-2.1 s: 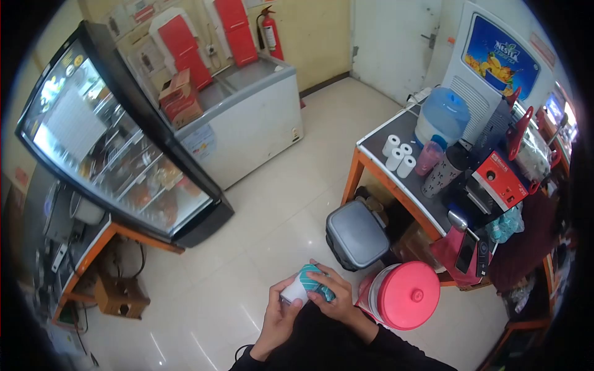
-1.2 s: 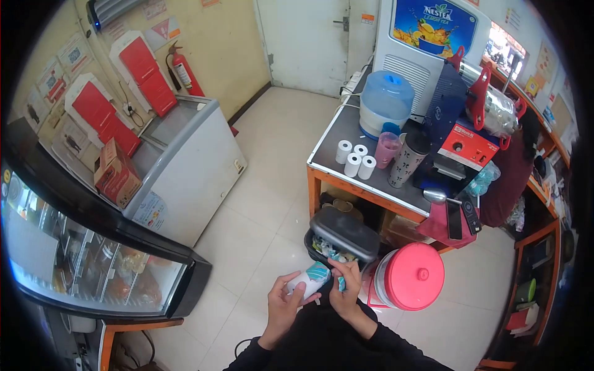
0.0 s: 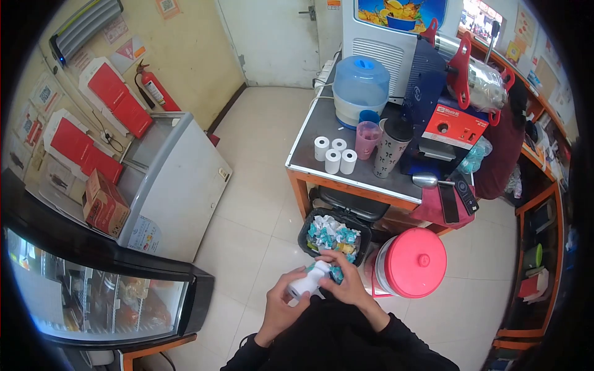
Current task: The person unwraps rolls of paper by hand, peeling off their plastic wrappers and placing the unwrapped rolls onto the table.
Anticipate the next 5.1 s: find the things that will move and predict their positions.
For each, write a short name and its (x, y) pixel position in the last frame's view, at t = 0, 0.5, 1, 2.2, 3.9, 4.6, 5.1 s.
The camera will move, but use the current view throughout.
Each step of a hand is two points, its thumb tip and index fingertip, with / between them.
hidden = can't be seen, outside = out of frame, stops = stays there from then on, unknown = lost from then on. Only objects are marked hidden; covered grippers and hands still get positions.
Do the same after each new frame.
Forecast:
white paper roll: (309, 281) (317, 274) (313, 268) (294, 294) (317, 159) stops
teal plastic wrapper: (330, 272) (331, 264) (331, 265) (354, 241) hidden hidden hidden
left hand: (311, 292)/(305, 274) (319, 289)/(307, 267) (309, 281)/(297, 259) (288, 295)/(282, 285) (309, 160)/(301, 143) unknown
right hand: (320, 275)/(324, 258) (336, 256)/(335, 255) (330, 271)/(326, 255) (365, 226)/(353, 231) (480, 139)/(478, 137) unknown

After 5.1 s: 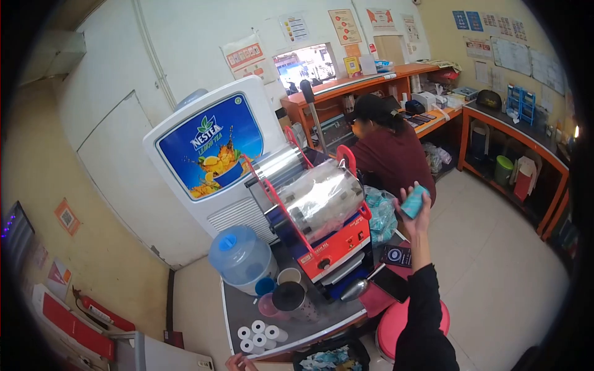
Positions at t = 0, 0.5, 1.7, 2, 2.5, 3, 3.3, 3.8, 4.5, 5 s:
white paper roll: (414, 201) outside hidden hidden hidden hidden hidden hidden outside hidden
teal plastic wrapper: (414, 201) outside outside hidden outside outside outside outside outside outside
left hand: (248, 359)/(241, 355) outside unknown
right hand: (422, 194)/(413, 185) outside unknown

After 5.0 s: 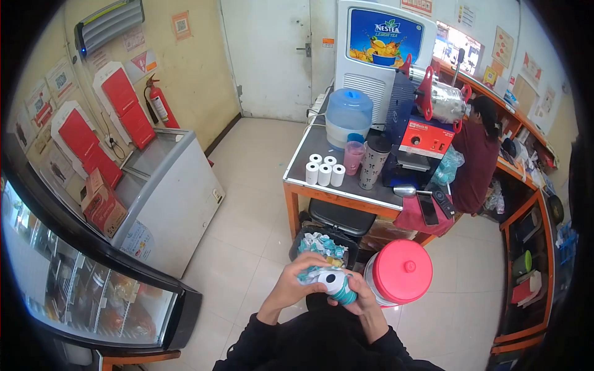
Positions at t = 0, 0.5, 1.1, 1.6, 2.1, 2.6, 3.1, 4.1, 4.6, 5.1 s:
white paper roll: (339, 287) (333, 281) (352, 272) (349, 256) (342, 240) (316, 149) stops
teal plastic wrapper: (332, 287) (319, 276) (330, 266) (331, 250) (311, 245) (308, 258) (303, 209) hidden hidden hidden
left hand: (329, 283)/(322, 262) (312, 272)/(313, 271) (335, 268)/(332, 256) (329, 252)/(328, 246) (301, 221)/(310, 227) (308, 251)/(313, 246) (289, 216)/(296, 210) (323, 223)/(337, 236) (370, 195)/(373, 213) (365, 192)/(368, 205)
right hand: (355, 276)/(331, 267) (330, 286)/(334, 262) (365, 270)/(351, 256) (339, 260)/(349, 245) (353, 236)/(351, 223) (315, 152)/(318, 135) (309, 198)/(309, 174) (362, 239)/(360, 249) (466, 144)/(462, 141) (453, 161)/(456, 162)

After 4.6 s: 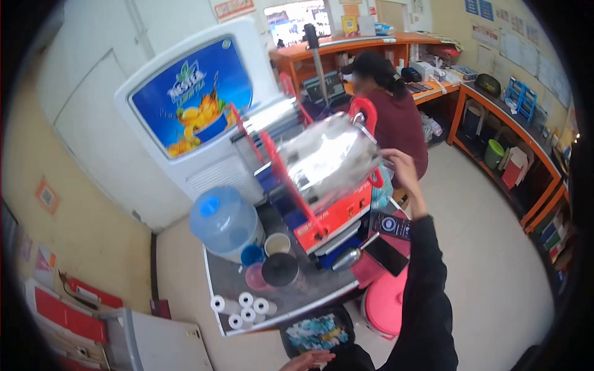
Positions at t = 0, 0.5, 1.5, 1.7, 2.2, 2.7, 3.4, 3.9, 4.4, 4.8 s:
white paper roll: hidden hidden (380, 183) (384, 180) (330, 367) outside outside outside outside outside
teal plastic wrapper: hidden hidden (380, 183) (384, 180) (330, 367) outside outside outside outside outside
left hand: (310, 354)/(328, 353) (303, 349)/(317, 346) outside/(309, 363) outside/(305, 367) outside outside outside outside outside outside
right hand: (390, 159)/(382, 158) (379, 169)/(382, 165) (380, 197)/(383, 172) (383, 193)/(391, 172) outside/(327, 351) outside outside outside outside outside

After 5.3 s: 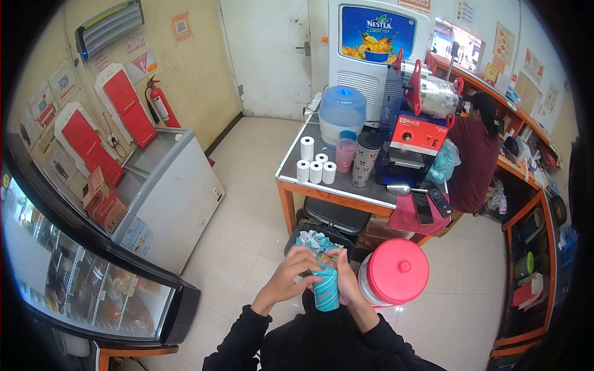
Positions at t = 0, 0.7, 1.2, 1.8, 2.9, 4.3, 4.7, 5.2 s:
white paper roll: (326, 288) (316, 292) (313, 287) (308, 269) (316, 270) (327, 262) (327, 264) (316, 258)
teal plastic wrapper: (326, 288) (314, 292) (308, 289) (296, 270) (312, 278) (306, 275) (300, 280) (297, 258)
left hand: (321, 280)/(319, 271) (309, 269)/(308, 270) (308, 274)/(303, 272) (287, 259)/(292, 260) (286, 259)/(280, 250) (317, 271)/(314, 255) (309, 268)/(305, 263) (292, 252)/(305, 244)
right hand: (340, 252)/(327, 257) (318, 264)/(312, 271) (318, 263)/(311, 267) (297, 276)/(313, 260) (326, 257)/(313, 257) (342, 256)/(320, 255) (321, 266)/(324, 258) (311, 255)/(308, 242)

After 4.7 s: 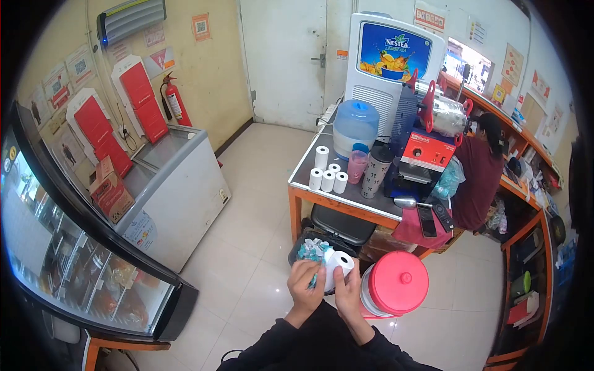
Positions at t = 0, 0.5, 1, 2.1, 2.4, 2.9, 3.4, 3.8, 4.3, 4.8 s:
white paper roll: (338, 268) (328, 261) (327, 214) (332, 164) (335, 159) stops
teal plastic wrapper: (315, 279) (310, 260) (306, 247) (311, 248) (320, 256) (314, 251) hidden hidden hidden hidden
teal-wrapped paper roll: hidden hidden hidden hidden hidden hidden hidden (460, 177) (367, 225) (310, 245)
left hand: (324, 268)/(320, 263) (307, 253)/(320, 246) (302, 238)/(303, 233) (308, 243)/(312, 242) (318, 241)/(321, 248) (319, 248)/(315, 245) (316, 235)/(302, 229) (340, 222)/(343, 223) (351, 231)/(360, 208) (297, 230)/(295, 231)
right hand: (336, 267)/(339, 259) (328, 255)/(324, 244) (338, 197)/(325, 197) (335, 163)/(339, 148) (343, 161)/(350, 145) (465, 151)/(466, 150) (448, 175)/(456, 175) (461, 186)/(468, 182) (383, 230)/(376, 211) (333, 234)/(313, 239)

